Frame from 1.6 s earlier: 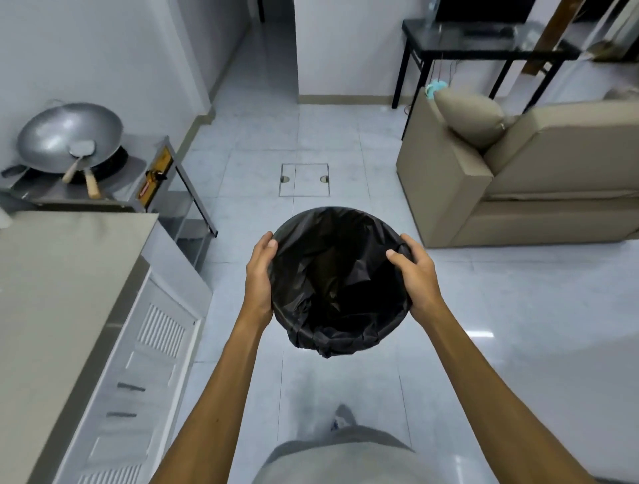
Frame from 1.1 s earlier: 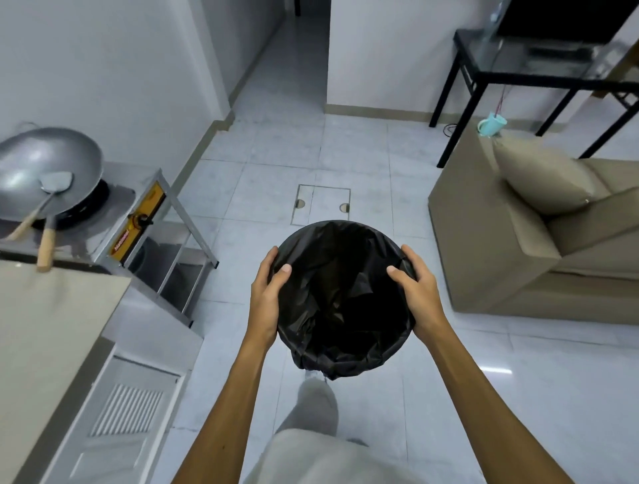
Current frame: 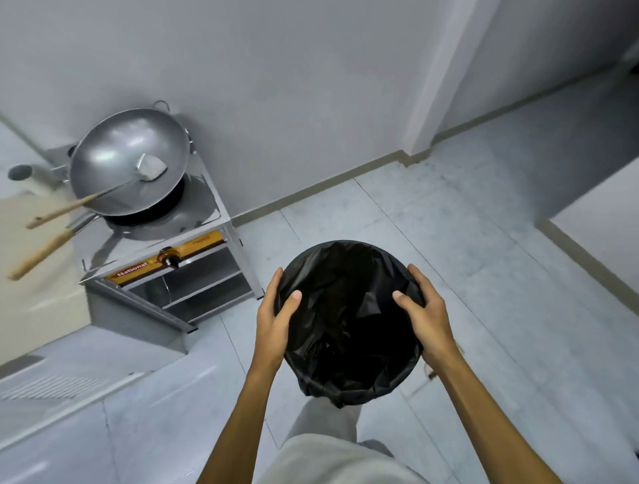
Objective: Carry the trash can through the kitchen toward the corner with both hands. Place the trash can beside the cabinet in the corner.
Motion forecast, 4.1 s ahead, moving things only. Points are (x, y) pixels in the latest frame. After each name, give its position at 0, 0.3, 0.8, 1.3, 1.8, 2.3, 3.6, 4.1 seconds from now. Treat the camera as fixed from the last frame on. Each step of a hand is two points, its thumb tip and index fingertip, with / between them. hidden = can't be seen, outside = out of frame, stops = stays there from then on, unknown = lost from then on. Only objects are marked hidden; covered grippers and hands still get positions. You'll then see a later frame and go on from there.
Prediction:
white trash can with black liner: (349, 321) (352, 250) (339, 211) (315, 245) (307, 263) (307, 267) (287, 241) (281, 232)
left hand: (300, 291)/(285, 266) (311, 217)/(296, 210) (306, 203)/(289, 200) (290, 245)/(279, 243) (287, 264)/(275, 263) (294, 269)/(277, 269) (274, 243)/(258, 240) (267, 234)/(252, 231)
right hand: (395, 291)/(409, 264) (385, 229)/(394, 208) (358, 193)/(358, 180) (328, 228)/(327, 217) (319, 249)/(318, 238) (318, 255)/(317, 243) (296, 228)/(298, 217) (290, 219)/(292, 209)

